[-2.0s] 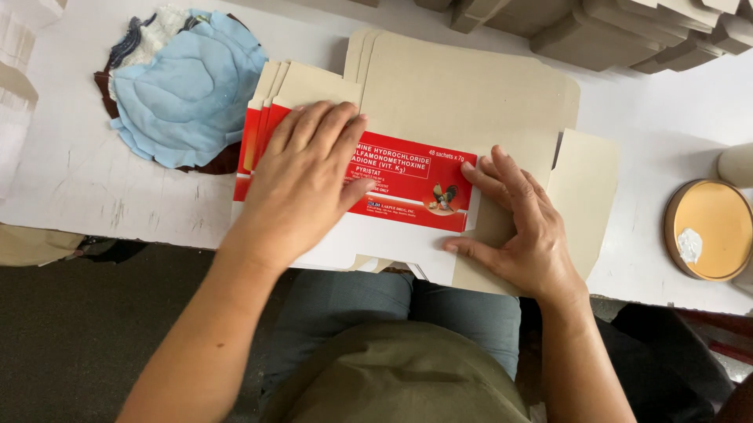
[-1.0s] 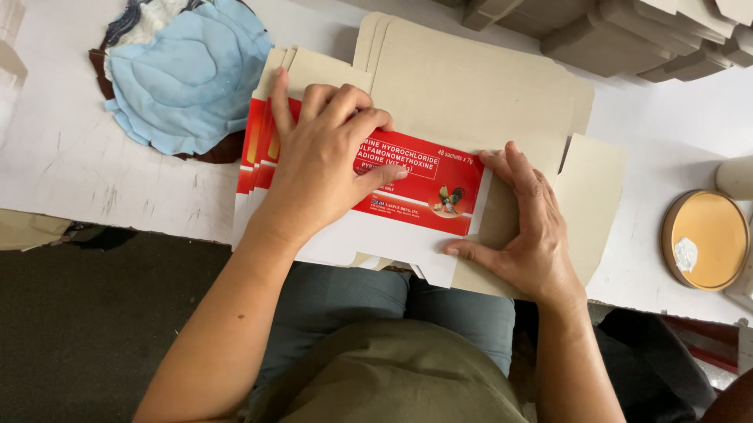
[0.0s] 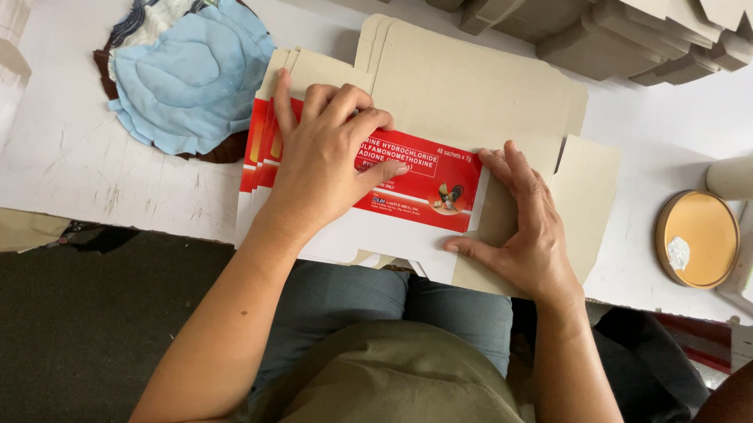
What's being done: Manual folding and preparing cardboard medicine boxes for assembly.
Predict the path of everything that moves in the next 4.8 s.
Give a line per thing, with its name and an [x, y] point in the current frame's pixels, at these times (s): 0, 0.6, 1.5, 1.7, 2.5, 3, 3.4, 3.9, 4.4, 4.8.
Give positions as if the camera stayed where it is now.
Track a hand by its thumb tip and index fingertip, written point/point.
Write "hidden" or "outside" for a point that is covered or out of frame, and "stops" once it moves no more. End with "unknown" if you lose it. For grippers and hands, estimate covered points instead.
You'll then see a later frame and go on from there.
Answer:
red and white flat medicine carton: [428, 157] [442, 166] [428, 165] [429, 164] [449, 174] stops
left hand: [402, 171]/[385, 130] [353, 137]/[359, 68] [469, 179]/[462, 153] [472, 180]/[464, 152] [484, 184]/[478, 153] [477, 188]/[477, 158] [478, 184]/[476, 157] [480, 184]/[479, 158] [478, 184]/[477, 159] [470, 184]/[477, 156]
right hand: [442, 252]/[511, 143] [441, 262]/[509, 158] [663, 282]/[720, 267] [653, 288]/[693, 275] [592, 254]/[622, 223] [506, 207]/[502, 175] [501, 247]/[488, 213] [497, 279]/[480, 241] [495, 277]/[484, 242] [597, 274]/[651, 248]

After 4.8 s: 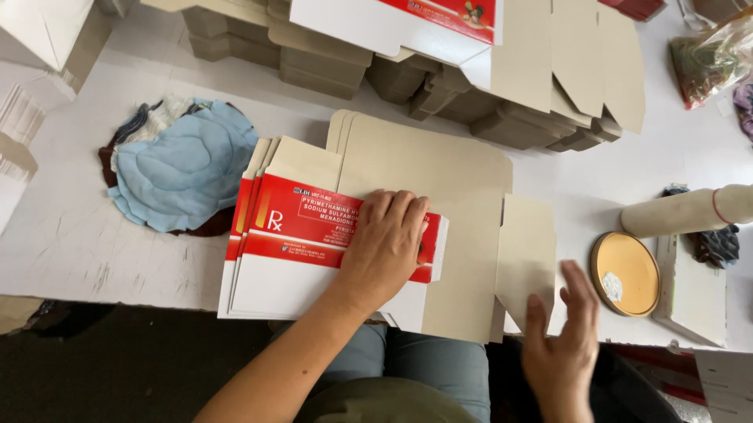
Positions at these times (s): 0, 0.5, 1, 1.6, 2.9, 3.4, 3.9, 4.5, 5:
red and white flat medicine carton: [400, 221] [387, 220] [387, 210] [386, 214] [383, 221] [381, 209] hidden hidden hidden
red and white flat medicine carton: [461, 16] [461, 16] hidden hidden [488, 49] [393, 213] [395, 209] [401, 208] [395, 214]
left hand: [422, 227]/[424, 204] [412, 236]/[422, 213] [417, 230]/[424, 207] [432, 231]/[432, 201] [437, 278]/[431, 213] [359, 187]/[352, 141] [334, 190]/[325, 161] [355, 213]/[334, 176] [423, 211]/[421, 190]
right hand: [537, 294]/[569, 265] [461, 266]/[477, 224] [448, 247]/[462, 202] [429, 253]/[461, 201] [511, 131]/[507, 69] [437, 256]/[459, 207] [419, 266]/[461, 208] [413, 281]/[467, 209] [410, 292]/[470, 212]

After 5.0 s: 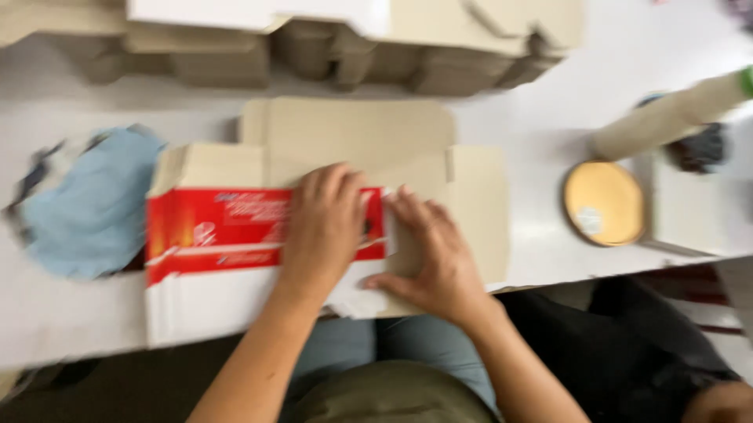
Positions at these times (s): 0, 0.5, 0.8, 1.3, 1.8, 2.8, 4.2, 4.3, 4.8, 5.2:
red and white flat medicine carton: [341, 206] [336, 201] [340, 201] [350, 204] [350, 199] [351, 200] [352, 208] [357, 205] [328, 206] [331, 195]
left hand: [366, 197]/[360, 175] [372, 202]/[359, 186] [377, 201]/[362, 188] [381, 196]/[366, 183] [379, 198]/[371, 179] [378, 199]/[368, 182] [370, 210]/[367, 187] [367, 211]/[365, 186] [367, 212]/[366, 190] [365, 205]/[366, 181]
right hand: [367, 287]/[406, 191] [589, 251]/[625, 224] [587, 252]/[615, 230] [586, 245]/[608, 236] [414, 223]/[398, 195] [431, 287]/[399, 257] [532, 237]/[550, 191] [531, 241]/[552, 192] [409, 233]/[413, 183] [377, 248]/[416, 170]

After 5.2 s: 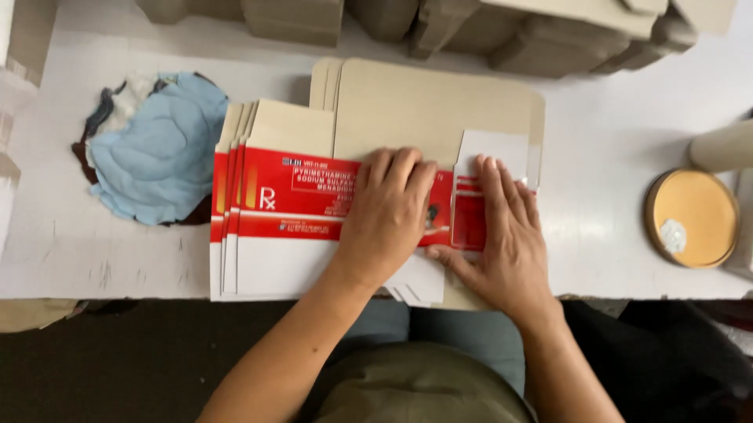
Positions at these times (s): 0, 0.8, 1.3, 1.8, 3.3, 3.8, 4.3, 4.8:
red and white flat medicine carton: [391, 179] [385, 180] [386, 182] [387, 182] [397, 195] [406, 224] hidden hidden
red and white flat medicine carton: hidden hidden hidden hidden outside [473, 84] [408, 172] [406, 179]
left hand: [425, 193]/[430, 167] [428, 176]/[419, 155] [412, 174]/[388, 134] [329, 181]/[271, 117] [460, 247]/[453, 176] [461, 246]/[448, 191] [416, 228]/[402, 201] [284, 157]/[278, 124]
right hand: [433, 241]/[489, 162] [420, 259]/[492, 160] [422, 255]/[492, 160] [421, 261]/[491, 162] [531, 15]/outside [524, 214]/[526, 160] [451, 245]/[464, 179] [447, 242]/[444, 199]

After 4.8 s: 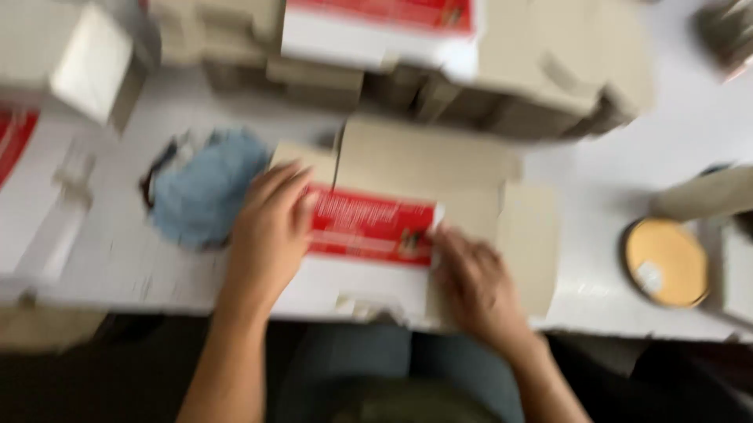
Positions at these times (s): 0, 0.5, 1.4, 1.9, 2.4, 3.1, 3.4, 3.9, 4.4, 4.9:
left hand: [307, 194]/[304, 169] [357, 220]/[328, 186] [396, 226]/[399, 198] [423, 223]/[419, 201] [424, 223]/[416, 205] [431, 227]/[425, 204] [427, 231]/[420, 206] [426, 229]/[418, 207] stops
right hand: [443, 272]/[438, 233] [422, 292]/[453, 220] [413, 296]/[444, 222] [608, 281]/[669, 263] [628, 294]/[657, 276] [480, 274]/[485, 232] [456, 256]/[443, 223] [457, 273]/[436, 237] [462, 316]/[435, 280] [452, 311]/[433, 280]

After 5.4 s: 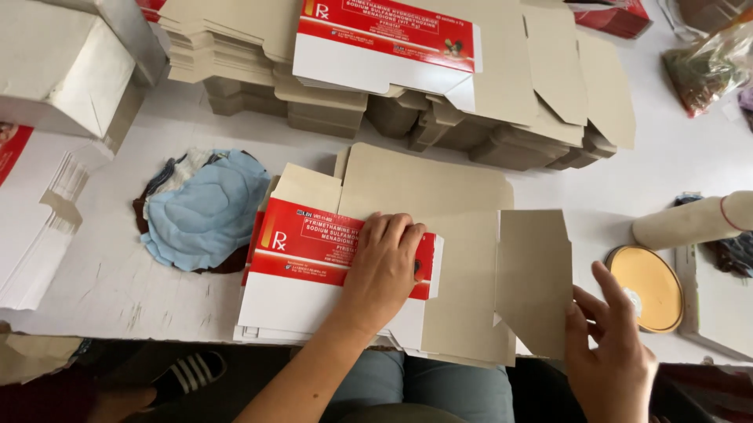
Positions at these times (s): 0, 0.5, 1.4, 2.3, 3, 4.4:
red and white flat medicine carton: [402, 241] [381, 233] [383, 230] [382, 231] [388, 225] [377, 239]
left hand: [419, 260]/[422, 226] [413, 254]/[420, 223] [418, 235]/[415, 216] [365, 238]/[343, 193] [363, 238]/[342, 204] [362, 238]/[346, 195]
right hand: [569, 305]/[602, 268] [449, 267]/[451, 225] [407, 290]/[453, 218] [402, 295]/[453, 219] [405, 289]/[456, 219] [401, 293]/[447, 224]

